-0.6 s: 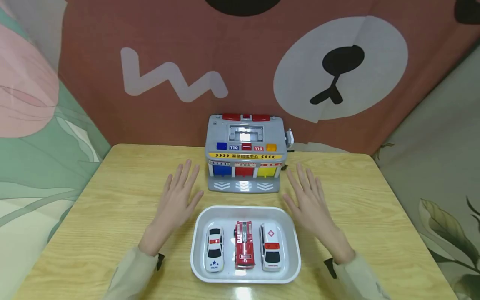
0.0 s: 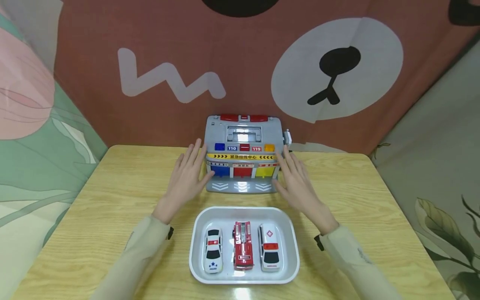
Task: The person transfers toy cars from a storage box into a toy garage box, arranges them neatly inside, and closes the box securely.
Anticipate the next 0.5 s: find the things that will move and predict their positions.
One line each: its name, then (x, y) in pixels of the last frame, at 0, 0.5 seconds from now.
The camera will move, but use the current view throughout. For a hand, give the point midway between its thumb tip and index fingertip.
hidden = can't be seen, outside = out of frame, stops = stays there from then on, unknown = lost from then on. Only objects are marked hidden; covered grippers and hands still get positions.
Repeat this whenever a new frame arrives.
left hand: (212, 158) (221, 151)
right hand: (278, 166) (269, 153)

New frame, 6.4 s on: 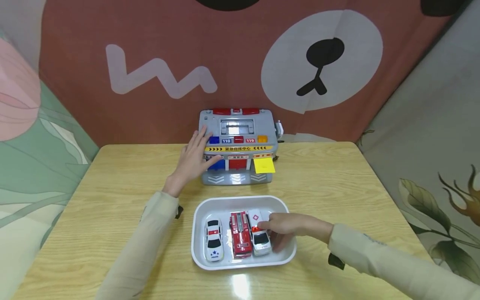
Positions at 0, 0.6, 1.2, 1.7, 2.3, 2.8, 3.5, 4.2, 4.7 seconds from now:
white toy ambulance: (259, 231) (260, 226) (262, 213) (268, 210) (277, 198) (293, 181) (276, 181) (261, 179) (260, 177)
right hand: (264, 231) (265, 227) (269, 210) (271, 206) (283, 198) (298, 183) (283, 186) (269, 183) (268, 179)

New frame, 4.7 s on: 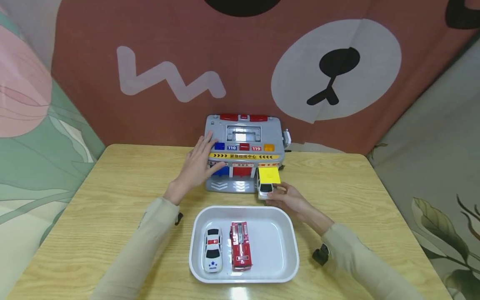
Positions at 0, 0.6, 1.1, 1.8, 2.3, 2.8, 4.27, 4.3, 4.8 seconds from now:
right hand: (273, 189) (274, 188) (273, 187) (280, 177) (282, 170) (280, 171) (289, 165) (289, 164) (269, 155)

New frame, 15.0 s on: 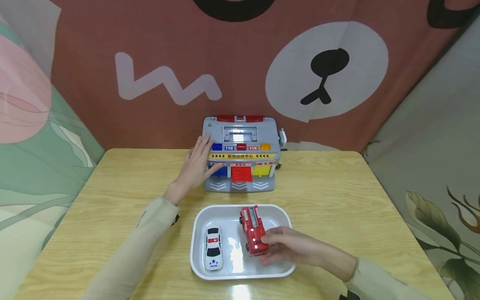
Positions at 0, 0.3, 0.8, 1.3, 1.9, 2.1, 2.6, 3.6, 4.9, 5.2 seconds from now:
red toy fire truck: (253, 230) (268, 215) (290, 188) (278, 184) (267, 185) (264, 185) (249, 188) (242, 188) (239, 184) (239, 184)
right hand: (262, 241) (275, 225) (294, 199) (284, 197) (273, 197) (269, 196) (256, 197) (247, 190) (248, 186) (255, 180)

